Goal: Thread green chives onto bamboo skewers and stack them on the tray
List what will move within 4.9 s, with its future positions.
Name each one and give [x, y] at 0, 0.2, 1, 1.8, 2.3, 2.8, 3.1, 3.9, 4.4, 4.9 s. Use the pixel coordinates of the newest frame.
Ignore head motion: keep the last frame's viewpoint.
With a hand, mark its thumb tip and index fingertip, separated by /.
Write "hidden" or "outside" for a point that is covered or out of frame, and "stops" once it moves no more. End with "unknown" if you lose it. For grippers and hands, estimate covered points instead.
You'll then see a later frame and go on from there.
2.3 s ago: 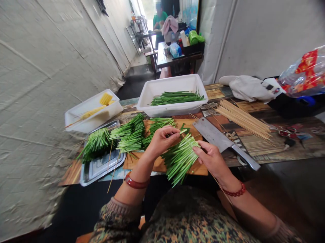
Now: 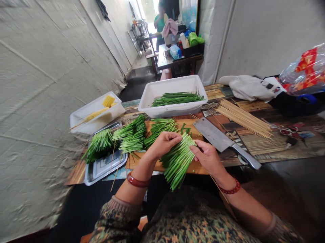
chive skewer: [180, 159] [179, 156] [188, 148] [184, 149] [190, 143] [191, 142] stops
steel cleaver: [221, 140] [221, 140] [221, 140] [221, 140] [221, 140] [219, 138] [221, 139] [210, 138] [208, 138] [207, 137]
left hand: [184, 138]/[183, 145] [185, 139]/[183, 144] [155, 115]/[159, 116] [186, 143]/[188, 138] [194, 154]/[190, 135] [195, 156]/[193, 138] [193, 153]/[193, 138] stops
right hand: [189, 146]/[186, 147] [190, 144]/[185, 144] [200, 143]/[204, 149] [196, 147]/[194, 141] [205, 158]/[200, 150] [232, 145]/[230, 137] [232, 147]/[227, 142] [222, 149]/[215, 145] [220, 148]/[214, 145] [220, 146]/[216, 146]

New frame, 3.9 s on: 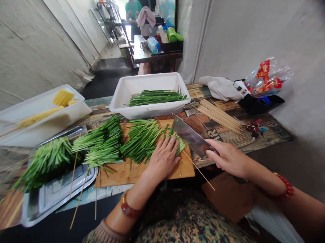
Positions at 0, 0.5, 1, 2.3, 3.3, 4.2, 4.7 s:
chive skewer: [177, 144] [177, 145] [177, 145] [176, 146] [177, 150] [170, 157] [169, 158]
steel cleaver: [196, 140] [193, 140] [191, 139] [184, 138] [194, 138] [205, 135] [202, 135]
left hand: [179, 157]/[179, 142] [180, 157]/[180, 142] [179, 157]/[179, 142] [179, 157]/[178, 143] [177, 157]/[178, 145] [171, 150]/[169, 142] [170, 148]/[169, 144]
right hand: [208, 152]/[200, 148] [206, 150]/[200, 148] [206, 149]/[201, 149] [199, 151]/[195, 150] [207, 149]/[204, 151] [210, 141]/[209, 143] [208, 143]/[204, 139]

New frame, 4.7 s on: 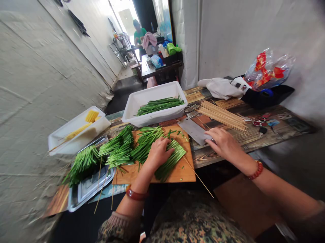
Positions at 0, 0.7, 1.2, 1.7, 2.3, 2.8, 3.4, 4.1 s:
chive skewer: [172, 158] [142, 163] [129, 169] [131, 181] [78, 194] [79, 171] [91, 164] [82, 172]
left hand: [172, 149]/[171, 145] [137, 162]/[144, 154] [113, 167]/[126, 158] [110, 181]/[127, 167] [53, 209]/[73, 192] [71, 169]/[74, 170] [90, 167]/[88, 161] [57, 189]/[63, 182]
right hand: [206, 141]/[202, 138] [153, 151]/[159, 156] [141, 151]/[143, 154] [137, 164]/[145, 167] [101, 168]/[92, 160] [128, 160]/[126, 148] [145, 155]/[143, 146] [151, 156]/[151, 149]

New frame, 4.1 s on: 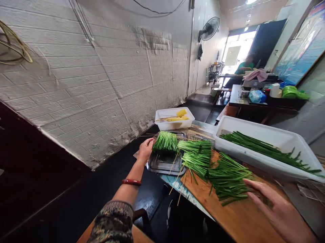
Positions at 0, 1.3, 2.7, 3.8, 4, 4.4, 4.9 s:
chive skewer: [194, 146] [162, 139] [167, 137] [167, 137] hidden hidden hidden
chive skewer: [197, 162] [197, 162] [216, 143] [191, 136] [168, 139] [168, 140] [168, 143]
left hand: [153, 141]/[154, 140] [149, 152]/[150, 147] [177, 136]/[178, 136] [167, 125]/[169, 125] [153, 126]/[158, 126] [164, 136]/[164, 135] [164, 140]/[164, 136]
right hand: [249, 192]/[243, 182] [178, 132]/[179, 134] [238, 138]/[236, 139] [212, 130]/[211, 134] [188, 128]/[187, 132] [180, 132]/[179, 134] [177, 136]/[180, 139]

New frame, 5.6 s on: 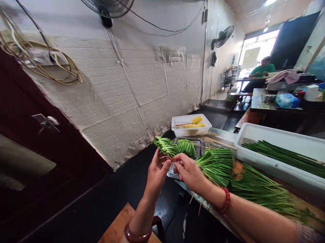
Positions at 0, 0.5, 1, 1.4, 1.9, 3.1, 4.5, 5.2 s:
chive skewer: [165, 146] [160, 149] [151, 149] [171, 158] [179, 162] [183, 145] [185, 148] [185, 148]
chive skewer: [167, 146] [160, 145] [151, 146] [173, 157] [181, 160] [183, 144] [185, 147] [186, 148]
left hand: [171, 160]/[164, 147] [153, 156]/[154, 155] [145, 153]/[144, 151] [165, 155]/[169, 155] [168, 152]/[173, 149] [178, 137]/[179, 140] unknown
right hand: [175, 163]/[172, 165] [159, 182]/[153, 179] [181, 153]/[177, 155] [179, 153]/[176, 137] [181, 163]/[180, 156] [186, 148]/[186, 146] [197, 142]/[196, 144] [197, 140]/[195, 142]

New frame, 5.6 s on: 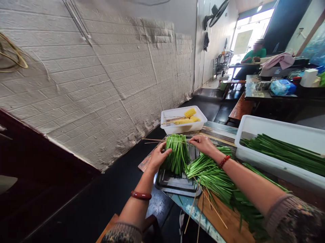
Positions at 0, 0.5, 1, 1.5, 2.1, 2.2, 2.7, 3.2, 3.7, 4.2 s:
chive skewer: hidden hidden [180, 136] [190, 128] [183, 138] [182, 138] [172, 148] [173, 153] [178, 149] [175, 148]
chive skewer: [176, 155] [174, 159] [172, 167] [173, 175] [174, 178] [175, 178] [177, 178] [172, 178] stops
chive skewer: [177, 153] [175, 156] [173, 164] [174, 172] [175, 175] [176, 175] [178, 176] [173, 175] stops
left hand: [171, 148]/[169, 144] [171, 156]/[167, 147] [171, 165]/[171, 157] [173, 175]/[176, 162] [170, 181]/[173, 170] [171, 181]/[172, 171] [174, 180]/[177, 160] [171, 180]/[172, 159] [167, 177]/[170, 162] [169, 181]/[174, 171]
right hand: [191, 141]/[188, 144] [190, 142]/[187, 144] [196, 135]/[193, 136] [187, 139]/[193, 142] [166, 141]/[170, 148] [165, 144]/[169, 151] [157, 164]/[166, 171] [181, 147]/[175, 137] [183, 140]/[187, 141] [177, 138]/[184, 140]

